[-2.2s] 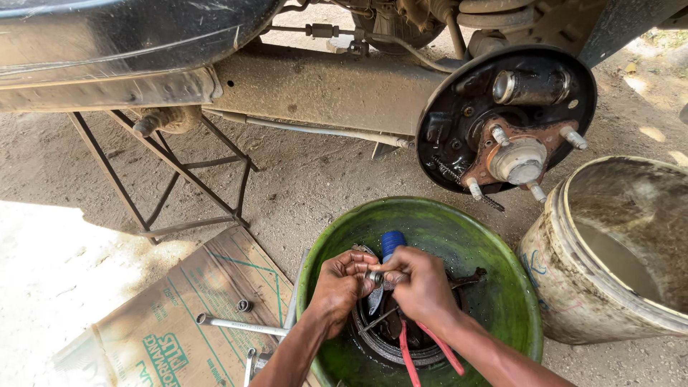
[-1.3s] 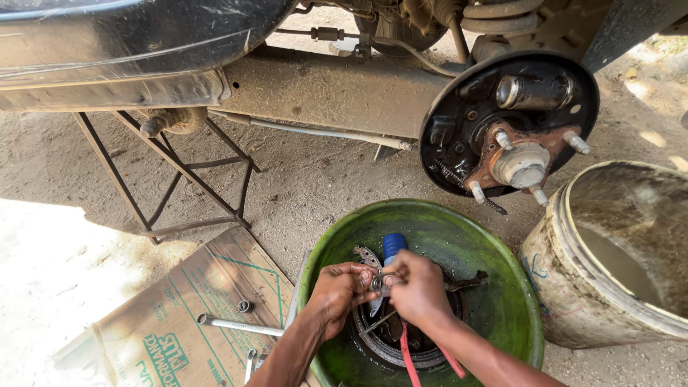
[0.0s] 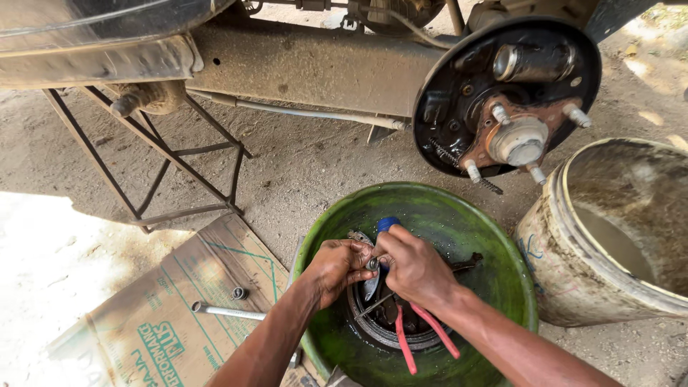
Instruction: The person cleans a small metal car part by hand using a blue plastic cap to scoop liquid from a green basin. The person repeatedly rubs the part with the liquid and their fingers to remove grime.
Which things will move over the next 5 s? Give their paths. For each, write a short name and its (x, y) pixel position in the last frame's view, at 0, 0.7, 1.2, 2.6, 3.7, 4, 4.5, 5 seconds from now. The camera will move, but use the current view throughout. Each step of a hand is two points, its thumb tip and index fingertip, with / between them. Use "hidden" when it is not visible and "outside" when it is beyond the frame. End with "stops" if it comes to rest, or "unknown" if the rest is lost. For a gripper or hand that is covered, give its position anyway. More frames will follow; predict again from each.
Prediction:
small piece of sandpaper: (385, 259) (380, 264) (376, 270) hidden hidden hidden hidden (380, 264)
right hand: (395, 258)/(383, 254) (380, 257)/(379, 258) (378, 264)/(377, 264) (379, 256)/(376, 255) (372, 256)/(373, 257) (372, 257)/(369, 260) (375, 251)/(371, 257) (382, 252)/(377, 256)

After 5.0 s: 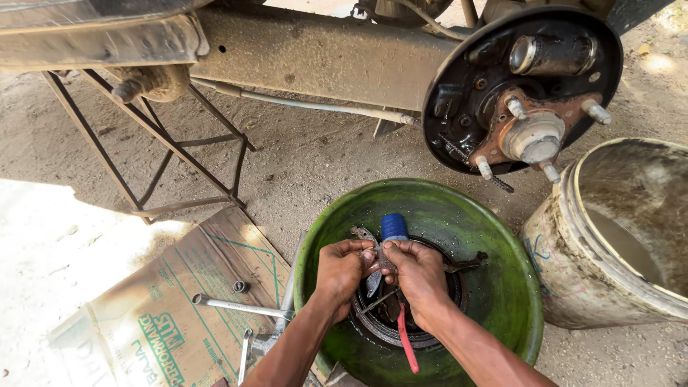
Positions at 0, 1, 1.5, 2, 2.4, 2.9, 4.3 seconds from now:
left hand: (370, 254)/(374, 248) (375, 261)/(376, 254) (371, 260)/(369, 252) (367, 265)/(366, 253) (365, 268)/(367, 254) (361, 261)/(363, 251) (361, 256)/(370, 266)
right hand: (387, 246)/(382, 250) (383, 253)/(381, 261) (378, 255)/(376, 263) (375, 253)/(371, 266) (377, 252)/(373, 262) (394, 241)/(391, 246) (388, 253)/(387, 258)

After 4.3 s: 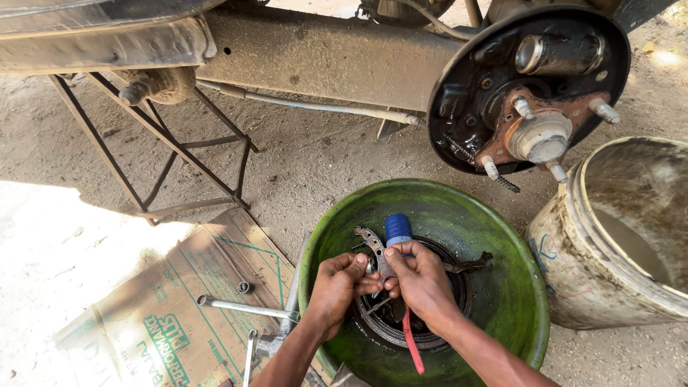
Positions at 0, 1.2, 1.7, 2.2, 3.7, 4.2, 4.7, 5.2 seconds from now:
small metal brake piston: (369, 266) (371, 264) (377, 264) (377, 258) (375, 269) (379, 279) (378, 278) (374, 268)
left hand: (363, 256)/(373, 266) (372, 265)/(367, 261) (370, 262)/(370, 259) (371, 259)/(368, 259) (370, 252)/(374, 275) (370, 262)/(377, 284) (368, 262)/(375, 283) (368, 255)/(371, 278)

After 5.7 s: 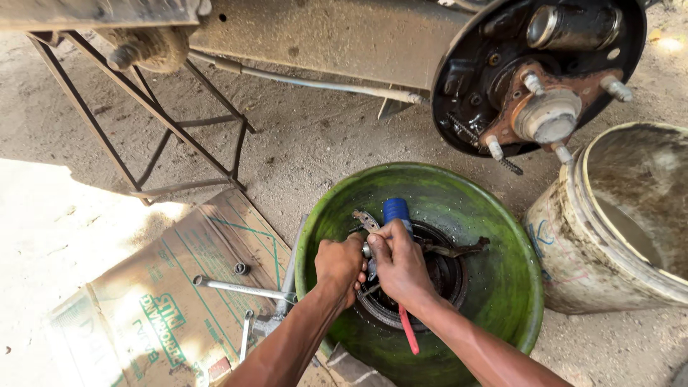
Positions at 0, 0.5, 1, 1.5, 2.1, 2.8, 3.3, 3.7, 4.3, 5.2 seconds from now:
small metal brake piston: (367, 249) (363, 252) (373, 261) (380, 259) (365, 247) (367, 253) (373, 259) (373, 257) (373, 262) (372, 253)
small piece of sandpaper: hidden hidden hidden hidden (402, 253) (383, 259) hidden hidden hidden (389, 248)
left hand: (358, 234)/(364, 258) (357, 236)/(361, 259) (363, 243)/(367, 270) (370, 235)/(373, 266) (354, 229)/(370, 250) (356, 244)/(370, 251) (365, 246)/(375, 251) (364, 247)/(373, 247) (363, 244)/(370, 246) (366, 236)/(372, 243)
right hand: (372, 238)/(378, 240) (385, 239)/(389, 242) (388, 229)/(393, 235) (385, 245)/(388, 251) (401, 242)/(402, 250) (381, 258)/(375, 250) (380, 254)/(374, 247) (392, 251)/(374, 251) (398, 254)/(376, 255) (397, 245)/(380, 242)

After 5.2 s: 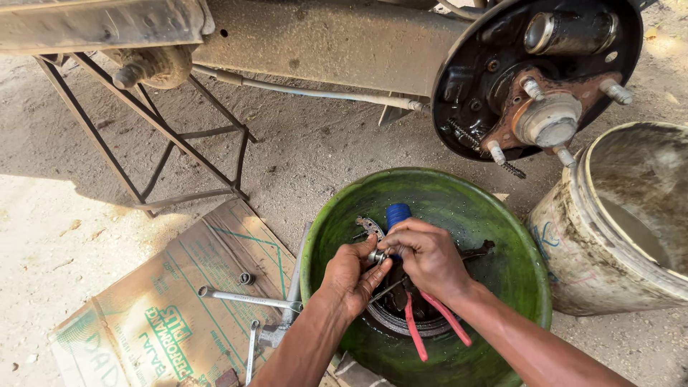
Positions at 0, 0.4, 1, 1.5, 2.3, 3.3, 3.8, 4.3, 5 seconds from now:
left hand: (370, 238)/(376, 245) (371, 246)/(377, 246) (370, 244)/(378, 244) (374, 249)/(378, 251) (373, 247)/(374, 246) (387, 248)/(383, 243) (382, 244)/(368, 233) (371, 247)/(358, 237) (372, 253)/(357, 227)
right hand: (402, 247)/(384, 245) (407, 242)/(390, 239) (400, 261)/(380, 264) (405, 248)/(387, 250) (403, 256)/(381, 256) (391, 233)/(388, 233) (388, 238)/(387, 238) (383, 241)/(380, 240) (380, 242)/(375, 236)

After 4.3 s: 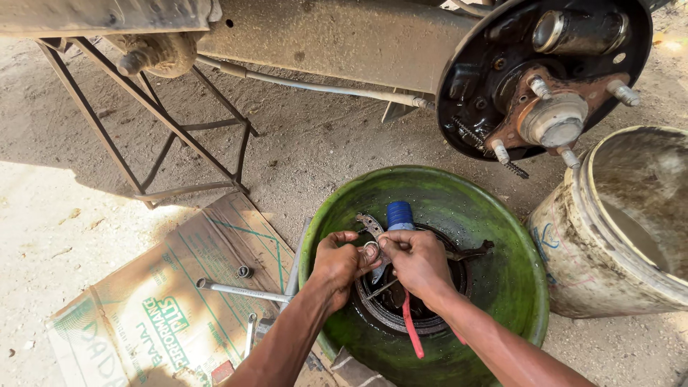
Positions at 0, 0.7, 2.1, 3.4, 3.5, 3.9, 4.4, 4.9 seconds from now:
small metal brake piston: (371, 249) (372, 255) (381, 253) (380, 239) (381, 240) (379, 249) (380, 259) (378, 244)
small piece of sandpaper: hidden hidden (395, 244) (400, 242) (400, 241) (393, 238) (403, 246) (412, 254)
left hand: (370, 248)/(357, 238) (371, 255)/(356, 228) (384, 269)/(349, 207) (387, 253)/(364, 207) (386, 256)/(366, 208) (384, 258)/(365, 213) (392, 260)/(364, 214) (384, 258)/(366, 218)
right hand: (382, 242)/(379, 242) (379, 243)/(375, 237) (397, 236)/(387, 235) (403, 238)/(396, 232) (404, 237)/(398, 231) (405, 237)/(388, 238) (404, 243)/(383, 249) (424, 254)/(410, 252)

